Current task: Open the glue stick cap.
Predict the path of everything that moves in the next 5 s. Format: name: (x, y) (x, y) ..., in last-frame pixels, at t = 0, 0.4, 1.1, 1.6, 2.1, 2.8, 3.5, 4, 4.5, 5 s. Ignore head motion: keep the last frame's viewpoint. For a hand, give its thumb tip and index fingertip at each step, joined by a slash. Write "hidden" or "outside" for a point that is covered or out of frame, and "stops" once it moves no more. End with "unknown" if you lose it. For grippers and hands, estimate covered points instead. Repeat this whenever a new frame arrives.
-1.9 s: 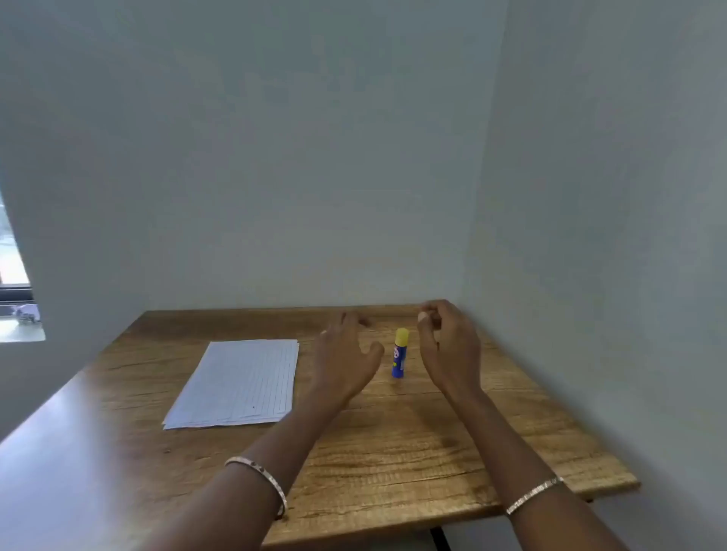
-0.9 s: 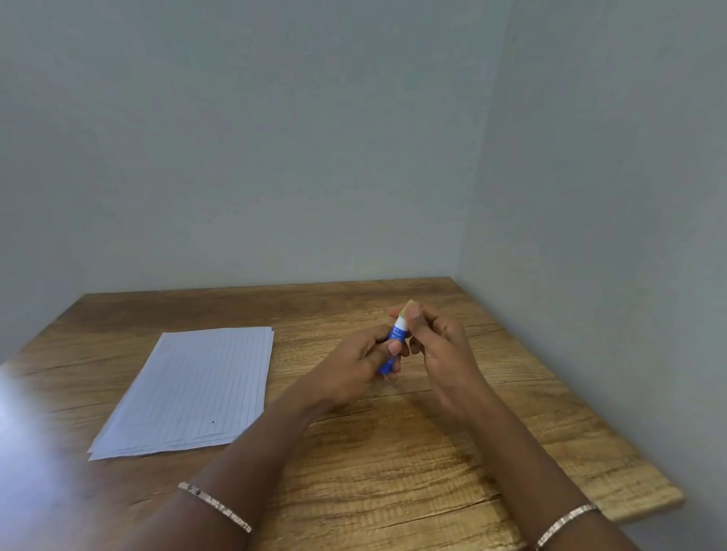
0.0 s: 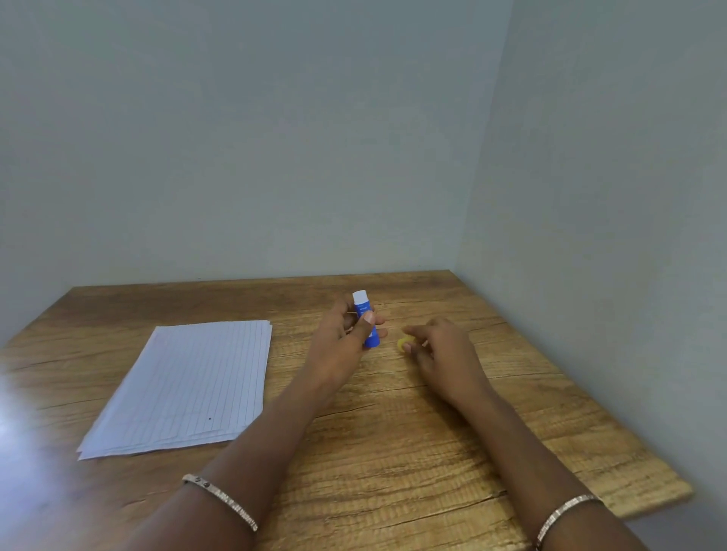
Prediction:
blue glue stick: (367, 319) (362, 314) (381, 305) (404, 306) (401, 302) (396, 296) (394, 296) (390, 296) stops
left hand: (370, 311)/(372, 302) (367, 307)/(365, 303) (392, 303)/(383, 298) (404, 312)/(406, 295) (401, 308)/(403, 290) (399, 303)/(402, 285) (396, 300)/(399, 284) stops
right hand: (405, 338)/(402, 320) (400, 337)/(399, 309) (393, 319)/(381, 321) (416, 292)/(386, 308) (413, 301)/(390, 302) (410, 303)/(390, 318) (411, 297)/(386, 327) (408, 302)/(389, 325) (402, 322)/(391, 306) (400, 314)/(383, 311)

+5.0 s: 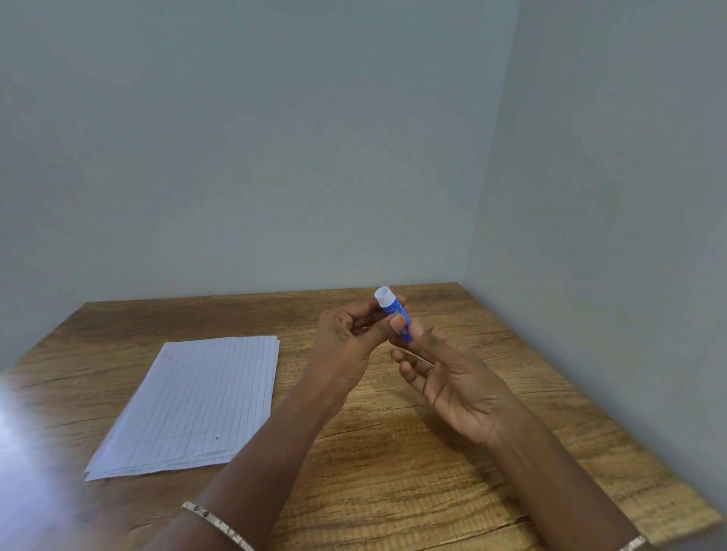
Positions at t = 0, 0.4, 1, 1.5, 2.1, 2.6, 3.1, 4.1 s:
blue glue stick: (396, 314) (402, 317) (397, 320) (402, 317) (401, 315) (394, 314) (394, 317) (384, 363)
left hand: (401, 320)/(404, 303) (405, 322)/(408, 306) (401, 323)/(403, 306) (405, 322)/(406, 305) (404, 320)/(407, 306) (399, 315)/(402, 303) (400, 317)/(401, 309) (323, 358)/(330, 353)
right hand: (409, 331)/(391, 327) (416, 316)/(401, 351) (412, 325)/(393, 347) (407, 340)/(395, 333) (406, 345)/(392, 335) (409, 335)/(395, 326) (408, 332)/(388, 329) (378, 391)/(386, 377)

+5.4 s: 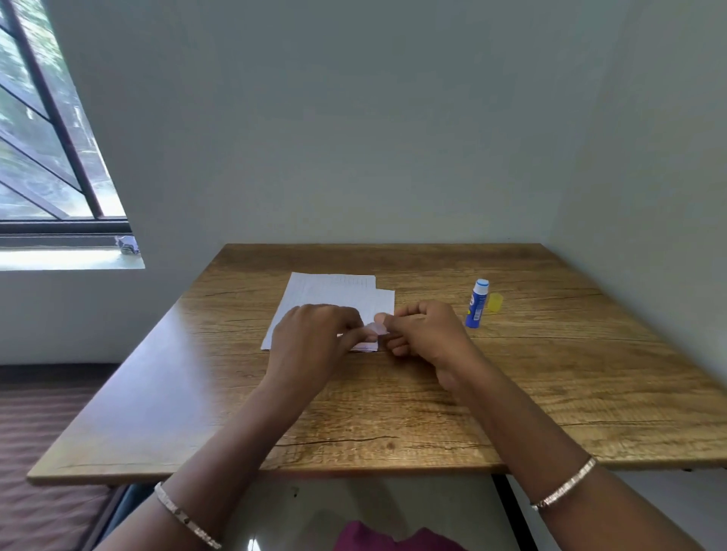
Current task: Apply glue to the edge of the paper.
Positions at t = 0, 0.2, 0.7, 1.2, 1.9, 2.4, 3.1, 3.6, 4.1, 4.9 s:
blue glue stick: (477, 303) (477, 303) (477, 303) (477, 303) (501, 285) (481, 304) (437, 343) (441, 334) (442, 325) (461, 303)
single lined paper sheet: (341, 308) (365, 310) (467, 388) (491, 389) (517, 369) (503, 376) (502, 362) stops
left hand: (380, 327)/(364, 333) (389, 314)/(382, 328) (425, 357)/(414, 326) (452, 377)/(436, 338) (467, 332)/(460, 332) (427, 358)/(431, 327) (418, 370)/(438, 320) (419, 372)/(434, 321) (416, 375)/(433, 302) (432, 345)/(432, 311)
right hand: (377, 318)/(391, 318) (405, 329)/(413, 313) (531, 374)/(519, 379) (495, 313)/(502, 292) (496, 268)/(508, 271) (469, 309)/(461, 304) (428, 345)/(429, 353) (431, 340)/(433, 345) (432, 331)/(438, 336) (453, 302)/(454, 308)

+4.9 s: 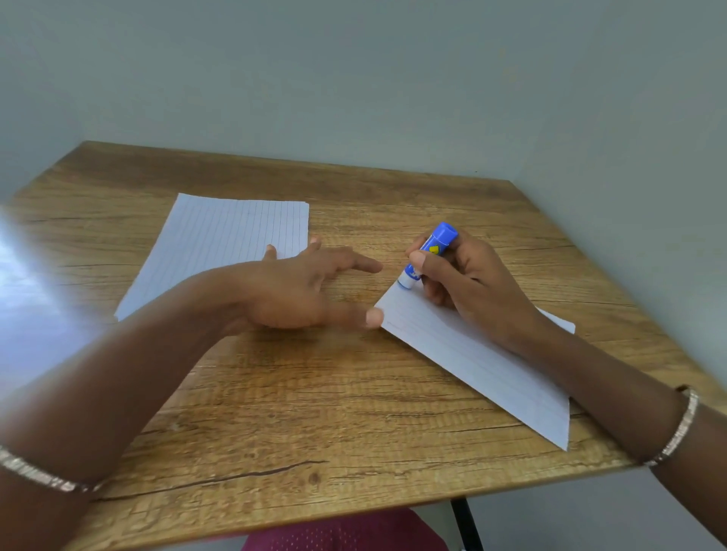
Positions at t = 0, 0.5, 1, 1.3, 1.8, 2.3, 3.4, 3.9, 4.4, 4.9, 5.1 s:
blue glue stick: (427, 256) (415, 262) (430, 244) (433, 239) (449, 232) (450, 230) (417, 263) (411, 269) (457, 266) (445, 268) (453, 270)
single lined paper sheet: (483, 347) (483, 347) (483, 347) (483, 347) (483, 347) (483, 347) (479, 362) stops
left hand: (384, 317)/(386, 265) (394, 313)/(391, 258) (393, 313)/(392, 260) (392, 316)/(396, 266) (388, 330)/(400, 286) (388, 335)/(397, 283) (394, 307)/(383, 280) (376, 291)/(391, 283) (385, 296)/(383, 289) (408, 312)/(383, 294) (407, 315)/(382, 293)
right hand: (415, 254)/(415, 261) (402, 265)/(408, 271) (416, 248)/(424, 256) (419, 240)/(428, 246) (435, 228)/(440, 241) (440, 227)/(442, 237) (402, 262)/(407, 273) (398, 273)/(400, 276) (442, 270)/(450, 277) (429, 268)/(438, 279) (439, 270)/(447, 281)

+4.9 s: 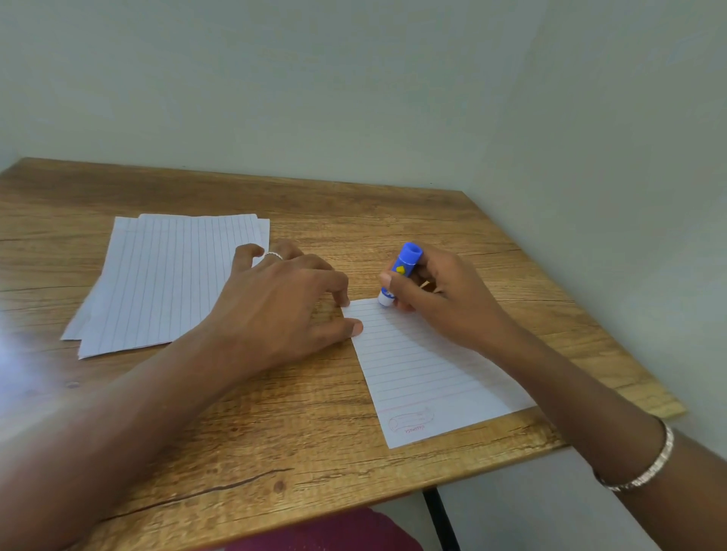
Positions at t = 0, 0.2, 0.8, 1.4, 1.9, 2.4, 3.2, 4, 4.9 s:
blue glue stick: (400, 274) (408, 276) (452, 264) (465, 272) (471, 271) (503, 258) (434, 305) (401, 263) (406, 261)
single lined paper sheet: (435, 361) (435, 361) (435, 361) (435, 361) (435, 361) (435, 361) (409, 351) (425, 384) (426, 382)
left hand: (366, 318)/(343, 302) (366, 321)/(342, 301) (364, 320)/(340, 302) (366, 318)/(340, 302) (364, 319)/(338, 301) (364, 320)/(340, 302) (339, 267)/(363, 287) (379, 347)/(378, 302) (380, 352)/(382, 301)
right hand: (385, 275)/(394, 285) (395, 277)/(403, 287) (432, 266)/(438, 278) (455, 271)/(462, 280) (458, 272)/(464, 281) (492, 255)/(495, 265) (420, 312)/(409, 306) (392, 264)/(387, 267) (398, 262)/(397, 265)

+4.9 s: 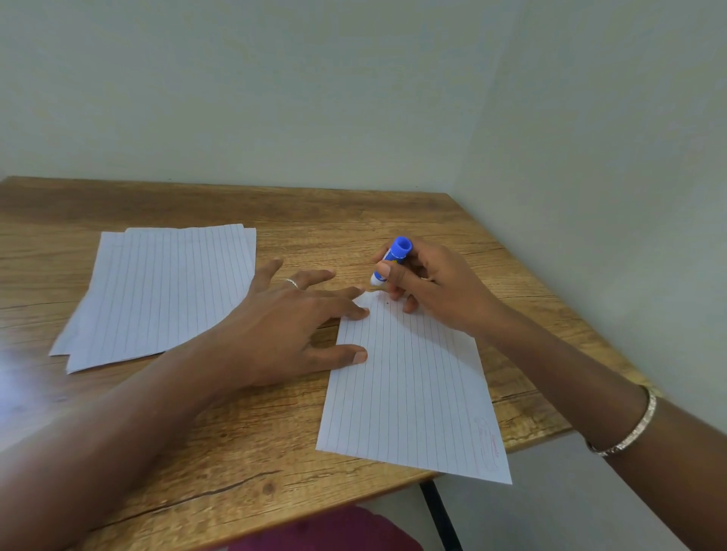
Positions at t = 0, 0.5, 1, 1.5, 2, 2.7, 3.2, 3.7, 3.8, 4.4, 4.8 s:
blue glue stick: (391, 261) (381, 271) (420, 275) (417, 270) (441, 280) (485, 273) (431, 276) (403, 267) (410, 252) (400, 264) (401, 257)
single lined paper sheet: (412, 378) (412, 378) (412, 378) (412, 378) (412, 378) (412, 378) (391, 358) (381, 383) stops
right hand: (383, 263)/(382, 266) (369, 270)/(377, 278) (410, 275)/(415, 284) (406, 269)/(412, 284) (429, 279)/(432, 292) (472, 273)/(472, 288) (417, 281)/(418, 287) (397, 261)/(389, 272) (405, 246)/(396, 263) (386, 261)/(400, 273) (388, 253)/(397, 268)

